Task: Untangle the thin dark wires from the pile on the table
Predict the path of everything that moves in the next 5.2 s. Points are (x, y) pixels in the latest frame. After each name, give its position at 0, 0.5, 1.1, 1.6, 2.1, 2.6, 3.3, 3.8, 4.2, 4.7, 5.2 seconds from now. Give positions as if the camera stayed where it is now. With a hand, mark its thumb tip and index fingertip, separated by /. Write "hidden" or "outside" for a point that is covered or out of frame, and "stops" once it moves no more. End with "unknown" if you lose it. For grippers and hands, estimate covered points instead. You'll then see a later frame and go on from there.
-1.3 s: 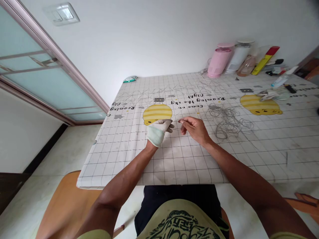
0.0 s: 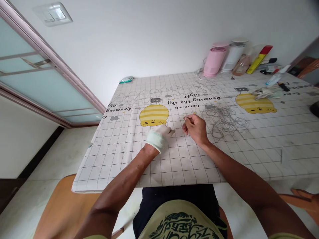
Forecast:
thin dark wire strand: (179, 126) (183, 119) (179, 125) (181, 126) (175, 123) (171, 125) (176, 123) (173, 122) (179, 117) (183, 124) (179, 126)
left hand: (175, 132)/(169, 139) (168, 122)/(166, 114) (175, 128)/(179, 127) (178, 130)/(181, 131) (170, 123)/(168, 116) (167, 123)/(168, 121) (172, 131)/(174, 126) (165, 126)/(170, 126) (160, 115)/(158, 111) (179, 131)/(175, 126) (176, 132)/(170, 138)
right hand: (183, 117)/(184, 120) (185, 116)/(186, 118) (180, 123)/(181, 125) (181, 122)/(183, 125) (179, 126)/(180, 129) (174, 129)/(174, 128) (178, 122)/(181, 128) (178, 122)/(178, 127) (183, 118)/(183, 124) (184, 117)/(185, 120) (179, 123)/(181, 124)

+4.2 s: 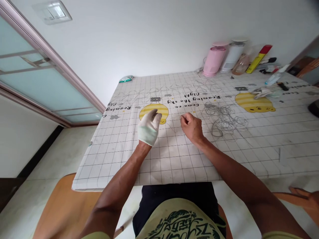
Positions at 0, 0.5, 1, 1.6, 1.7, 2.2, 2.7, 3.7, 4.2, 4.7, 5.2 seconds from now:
thin dark wire strand: (178, 116) (182, 123) (178, 125) (179, 123) (179, 122) (175, 123) (175, 123) (177, 121) (180, 123) (178, 125) (184, 120)
left hand: (160, 113)/(158, 110) (179, 130)/(175, 125) (176, 130)/(170, 137) (175, 131)/(174, 124) (173, 127)/(171, 120) (171, 122)/(171, 119) (166, 117)/(170, 118) (167, 121)/(170, 120) (174, 130)/(174, 126) (172, 130)/(175, 134) (166, 124)/(167, 118)
right hand: (182, 117)/(183, 122) (184, 116)/(185, 119) (179, 121)/(181, 123) (181, 118)/(184, 122) (181, 118)/(184, 122) (177, 124)/(178, 128) (177, 123)/(180, 127) (181, 119)/(183, 124) (184, 116)/(185, 120) (182, 119)/(184, 123) (186, 116)/(188, 120)

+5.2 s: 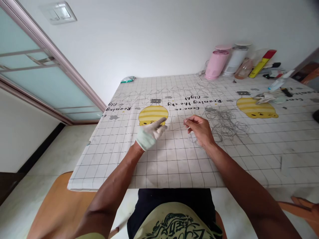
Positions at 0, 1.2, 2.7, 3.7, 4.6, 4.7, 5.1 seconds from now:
thin dark wire strand: (182, 123) (171, 109) (171, 120) (169, 105) (172, 100) hidden hidden
left hand: (164, 127)/(165, 120) (164, 125)/(165, 122) (166, 126)/(161, 119) (173, 131)/(169, 128) (171, 131)/(168, 128) (168, 129)/(166, 125) (162, 125)/(163, 125)
right hand: (184, 120)/(186, 123) (171, 103)/(174, 103) (170, 118)/(173, 120) (166, 102)/(170, 102) (169, 101)/(171, 101) (175, 102)/(177, 103) (195, 127)/(195, 128)

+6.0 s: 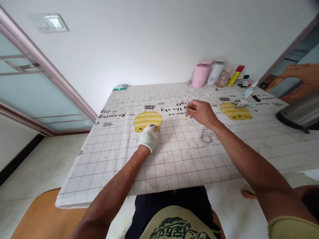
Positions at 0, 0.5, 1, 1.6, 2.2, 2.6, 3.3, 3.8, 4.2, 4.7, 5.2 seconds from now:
thin dark wire strand: (187, 113) (170, 122) (165, 129) (168, 125) (166, 128) (166, 129) (165, 131) (165, 131) (165, 132) (165, 133) (159, 134)
left hand: (158, 129)/(158, 128) (169, 130)/(168, 125) (164, 129)/(165, 135) (163, 127)/(167, 131) (164, 131)/(167, 131) (165, 132)/(168, 137) (161, 136)/(164, 139) (160, 136)/(162, 142) (163, 136)/(162, 144) (164, 140)/(165, 143) (153, 131)/(156, 135)
right hand: (185, 110)/(187, 111) (173, 116)/(174, 118) (166, 128)/(166, 126) (171, 122)/(170, 124) (166, 128)/(166, 129) (167, 130)/(166, 129) (167, 131)/(166, 130) (167, 131)/(166, 131) (167, 131)/(166, 132) (165, 131)/(163, 133) (162, 134)/(161, 137)

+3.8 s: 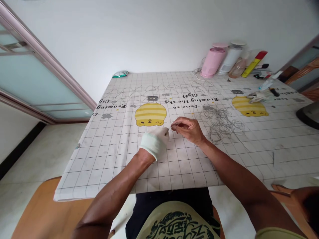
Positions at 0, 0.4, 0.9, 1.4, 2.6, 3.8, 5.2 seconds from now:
thin dark wire strand: (170, 127) (171, 129) (169, 129) (163, 130) (167, 124) (171, 125) (172, 124)
left hand: (164, 132)/(166, 139) (168, 133)/(166, 142) (168, 136)/(169, 140) (157, 126)/(160, 131) (162, 126)/(163, 131) (166, 125)/(162, 114) (166, 121)/(168, 123)
right hand: (173, 127)/(172, 128) (173, 128)/(172, 129) (170, 128)/(168, 129) (167, 131)/(165, 134) (171, 123)/(171, 133) (172, 125)/(177, 134) (173, 125)/(175, 128)

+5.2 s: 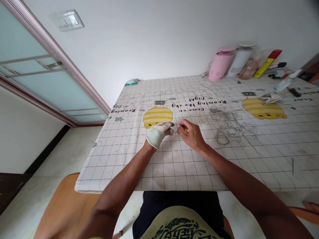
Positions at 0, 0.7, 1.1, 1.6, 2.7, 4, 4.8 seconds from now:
left hand: (171, 123)/(173, 125) (176, 128)/(176, 131) (175, 127)/(176, 130) (172, 130)/(175, 129) (170, 129)/(174, 127) (175, 126)/(177, 129) (173, 129)/(173, 134)
right hand: (177, 127)/(179, 130) (178, 124)/(179, 127) (177, 125)/(178, 127) (180, 123)/(182, 125) (180, 125)/(181, 127) (182, 122)/(181, 121) (179, 128)/(174, 127)

